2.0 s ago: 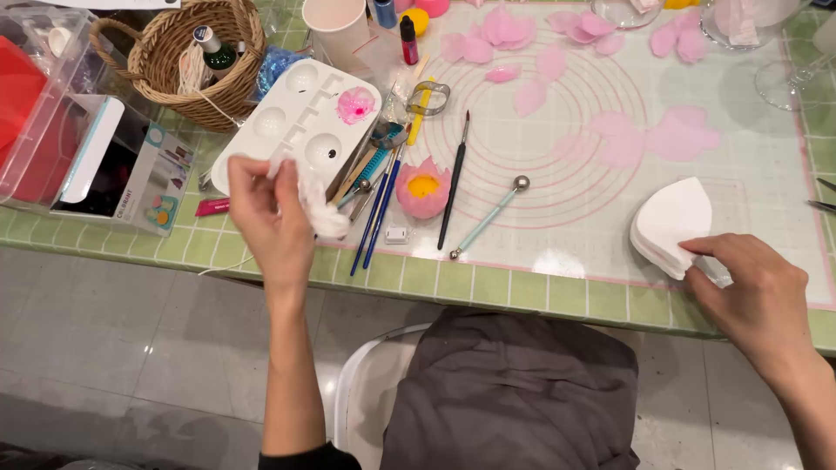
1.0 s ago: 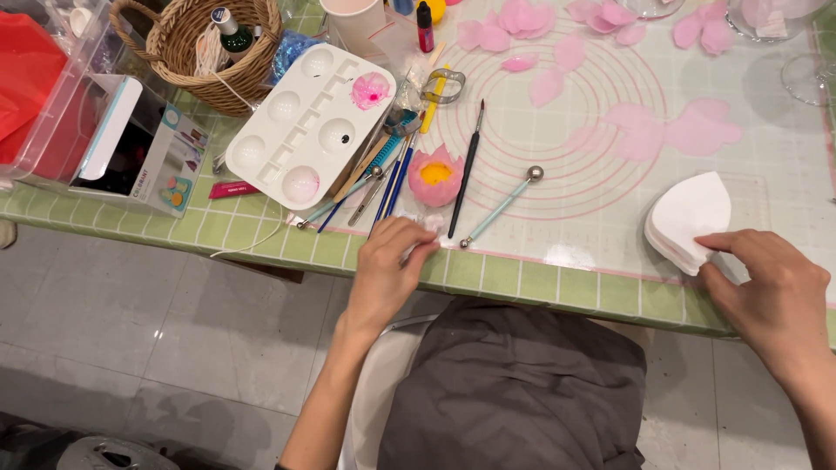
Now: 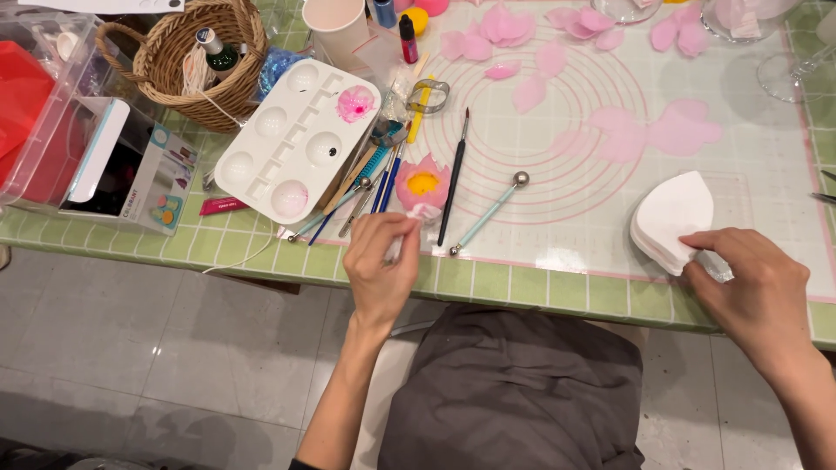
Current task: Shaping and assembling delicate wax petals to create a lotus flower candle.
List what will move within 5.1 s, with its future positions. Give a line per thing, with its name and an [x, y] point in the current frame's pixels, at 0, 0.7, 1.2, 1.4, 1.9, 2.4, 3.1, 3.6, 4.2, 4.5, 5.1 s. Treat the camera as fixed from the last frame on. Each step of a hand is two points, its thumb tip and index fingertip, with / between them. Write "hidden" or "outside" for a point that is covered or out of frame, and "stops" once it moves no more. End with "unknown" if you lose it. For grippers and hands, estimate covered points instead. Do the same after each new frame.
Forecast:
crumpled white tissue: [418, 217] [436, 210] [438, 212] [440, 214] [423, 218] [425, 216] [357, 226] stops
white petal veiner mold, top half: [677, 215] [677, 214] [676, 216] [675, 217] [676, 217] [679, 217] [680, 218] [689, 213] [692, 213] [698, 212] [701, 217]
left hand: [413, 227]/[409, 225] [429, 219]/[429, 215] [434, 223]/[434, 217] [434, 226]/[434, 222] [419, 220]/[418, 218] [416, 213]/[415, 210] [596, 267]/[612, 217] [665, 265]/[699, 235] [676, 254]/[699, 241] [679, 251]/[696, 240] [652, 239]/[676, 234]
right hand: [694, 262]/[695, 247] [694, 262]/[695, 245] [693, 263]/[693, 246] [693, 262]/[693, 246] [692, 262]/[693, 245] [695, 264]/[694, 243] [698, 263]/[693, 240] [696, 261]/[704, 243] [700, 260]/[708, 242] [705, 267]/[714, 244] [712, 268]/[718, 241]

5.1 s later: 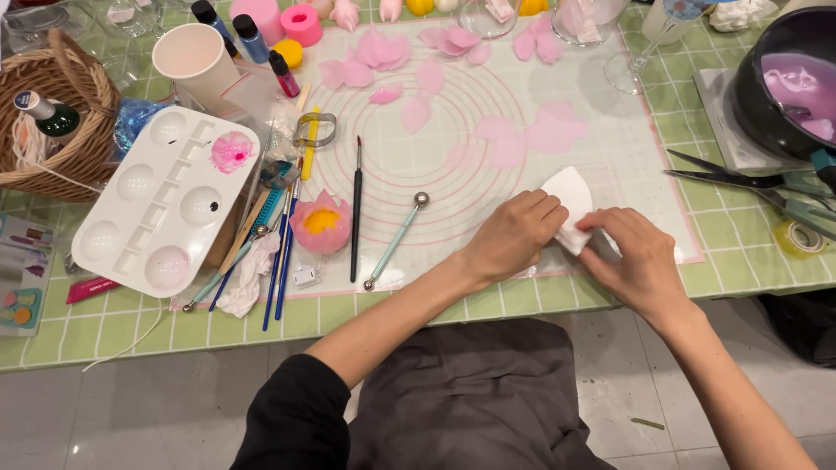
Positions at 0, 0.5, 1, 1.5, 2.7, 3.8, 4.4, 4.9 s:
white petal veiner mold, top half: [568, 205] [571, 210] [568, 206] [569, 211] [573, 208] [582, 219] [625, 215] [664, 212]
white petal veiner mold, bottom half: hidden [563, 249] [574, 240] [572, 242] [566, 236] [558, 247] [579, 221] [594, 236]
left hand: [535, 231]/[552, 223] [546, 236]/[555, 221] [537, 231]/[554, 223] [550, 223]/[558, 220] [547, 232]/[563, 207] [547, 273]/[568, 227] [617, 109]/[608, 113] [610, 235]/[617, 217]
right hand: [586, 248]/[585, 224] [587, 241]/[579, 218] [593, 245]/[577, 220] [589, 249]/[579, 218] [594, 235]/[582, 213] [588, 269]/[564, 249] [580, 271]/[567, 250] [585, 268]/[572, 250]

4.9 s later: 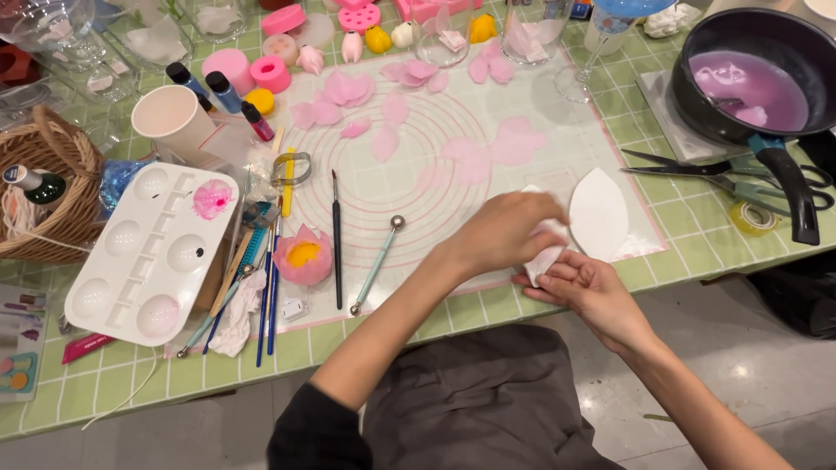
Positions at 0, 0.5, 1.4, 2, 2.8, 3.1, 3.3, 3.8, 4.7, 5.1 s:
white petal veiner mold, bottom half: [542, 245] [533, 222] [519, 248] [508, 270] stops
thin pink wax petal: [549, 235] [528, 234] [557, 254] [534, 246] [533, 255] [534, 256] [533, 256] [534, 253] [536, 253] [535, 246]
teal metal ball tool: [376, 265] [376, 265] [376, 265] [400, 239] [506, 249] [500, 255] [498, 251] [489, 255] [488, 257] [493, 261]
left hand: [558, 242]/[563, 225] [519, 259]/[523, 232] [560, 286]/[557, 266] [387, 254]/[388, 247] [508, 249]/[494, 260] [511, 262]/[487, 259] [509, 252]/[489, 256] [497, 261]/[481, 257] [491, 258]/[471, 263] [501, 270]/[485, 267]
right hand: [544, 276]/[531, 259] [536, 267]/[528, 261] [617, 209]/[530, 194] [594, 198]/[517, 184] [581, 202]/[526, 191] [585, 204]/[526, 194] [581, 204]/[525, 193] [581, 202]/[526, 191] [579, 203]/[525, 192] [591, 196]/[519, 187]

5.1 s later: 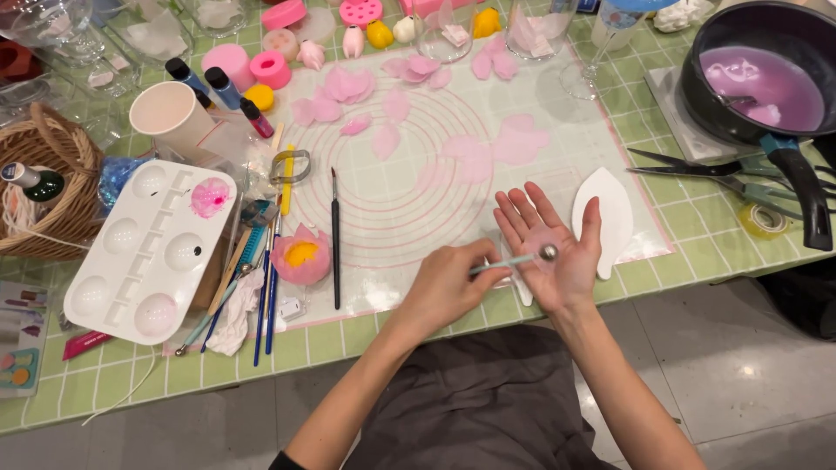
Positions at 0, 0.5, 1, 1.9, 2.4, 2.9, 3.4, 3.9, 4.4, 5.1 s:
thin pink wax petal: [542, 248] [542, 255] [543, 248] [498, 238] [489, 202] [484, 215] [480, 212] [479, 213] [490, 194] [486, 202]
teal metal ball tool: [499, 264] [504, 255] [513, 279] [412, 255] stops
left hand: [507, 272]/[491, 269] [508, 255]/[496, 271] [517, 282]/[511, 289] [489, 213]/[481, 208] [469, 186]/[482, 171] [472, 196]/[478, 190] [468, 190]/[475, 185] [466, 191]/[472, 189] [475, 191]/[483, 187] [477, 192]/[478, 188]
right hand: [600, 197]/[525, 187] [596, 201]/[527, 194] [608, 202]/[525, 189] [547, 179]/[469, 166] [504, 196]/[480, 195] [492, 205]/[473, 205] [489, 203]/[471, 199] [490, 202]/[469, 201] [502, 184]/[488, 171] [502, 193]/[496, 179]

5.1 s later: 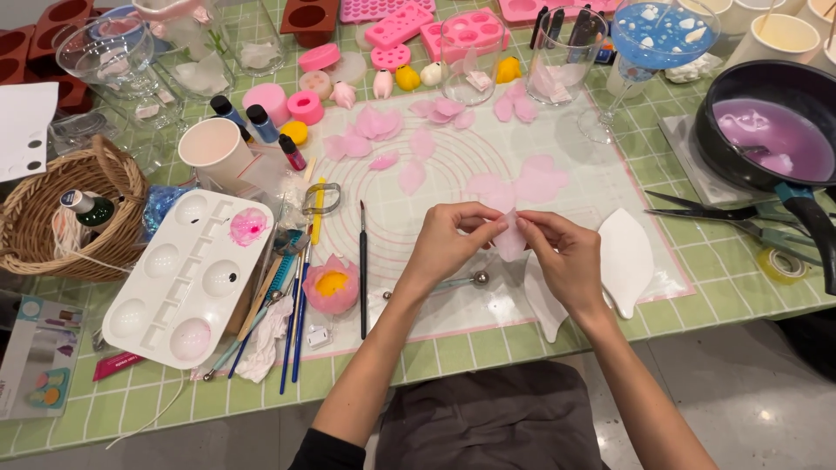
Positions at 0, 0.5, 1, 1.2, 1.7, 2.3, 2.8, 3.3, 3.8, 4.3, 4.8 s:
white petal veiner mold, top half: [624, 260] [624, 260] [624, 260] [624, 260] [624, 260] [624, 260] [624, 260] [624, 260] [624, 260] [619, 238] [621, 237]
thin pink wax petal: [511, 235] [492, 201] [459, 152] hidden hidden hidden hidden [472, 140] stops
thin pink wax petal: [486, 187] [486, 187] [486, 187] [486, 187] [486, 187] [487, 184] [473, 177] [567, 253] [554, 275] stops
left hand: [501, 225]/[502, 222] [478, 194]/[480, 193] [450, 142]/[449, 132] [473, 158]/[484, 155] [479, 174]/[489, 173] [471, 178]/[486, 179] [464, 168]/[467, 166] [540, 274]/[560, 267] [546, 313]/[543, 300] [531, 299]/[542, 291] [543, 296]/[550, 294]
right hand: [525, 227]/[519, 214] [530, 230]/[532, 207] [561, 243]/[554, 232] [562, 242]/[554, 232] [561, 244]/[551, 233] [565, 244]/[553, 235] [568, 246]/[554, 238] [578, 234]/[569, 214] [564, 251]/[559, 237] [599, 284]/[621, 251] [608, 274]/[619, 257]

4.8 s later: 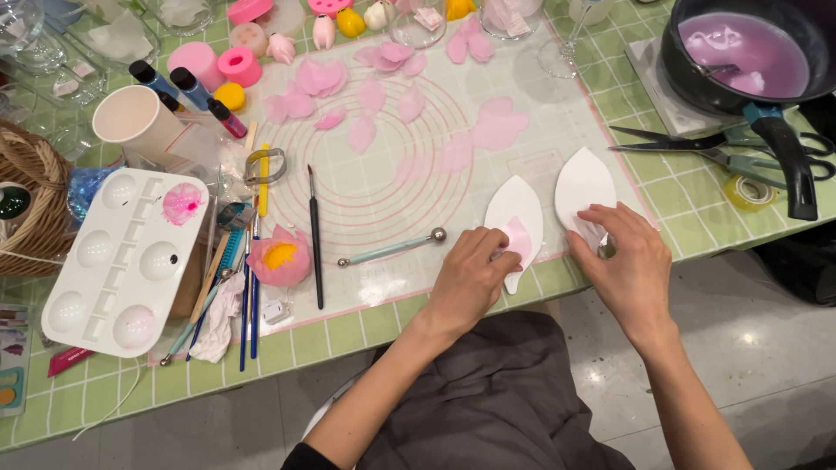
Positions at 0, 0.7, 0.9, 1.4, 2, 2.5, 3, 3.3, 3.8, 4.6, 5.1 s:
white petal veiner mold, top half: [585, 196] [570, 198] [551, 200] [520, 221] [522, 227] [518, 231] [516, 224] [513, 224] [523, 220] [506, 227] [506, 227]
left hand: [508, 266]/[514, 263] [522, 172]/[527, 164] [519, 148]/[510, 155] [511, 183]/[506, 166] [519, 194]/[514, 172] [514, 201]/[511, 182] [526, 299]/[523, 283] [517, 289]/[519, 278] [521, 282]/[518, 266] [505, 259]/[515, 254] [527, 263]/[533, 245]
right hand: [574, 236]/[585, 216] [638, 196]/[620, 191] [600, 221]/[596, 205] [532, 285]/[532, 259] [524, 290]/[525, 269] [539, 292]/[536, 267] [547, 273]/[539, 257] [546, 274]/[540, 259] [534, 277]/[535, 258] [532, 266]/[531, 248] [533, 271]/[537, 254]

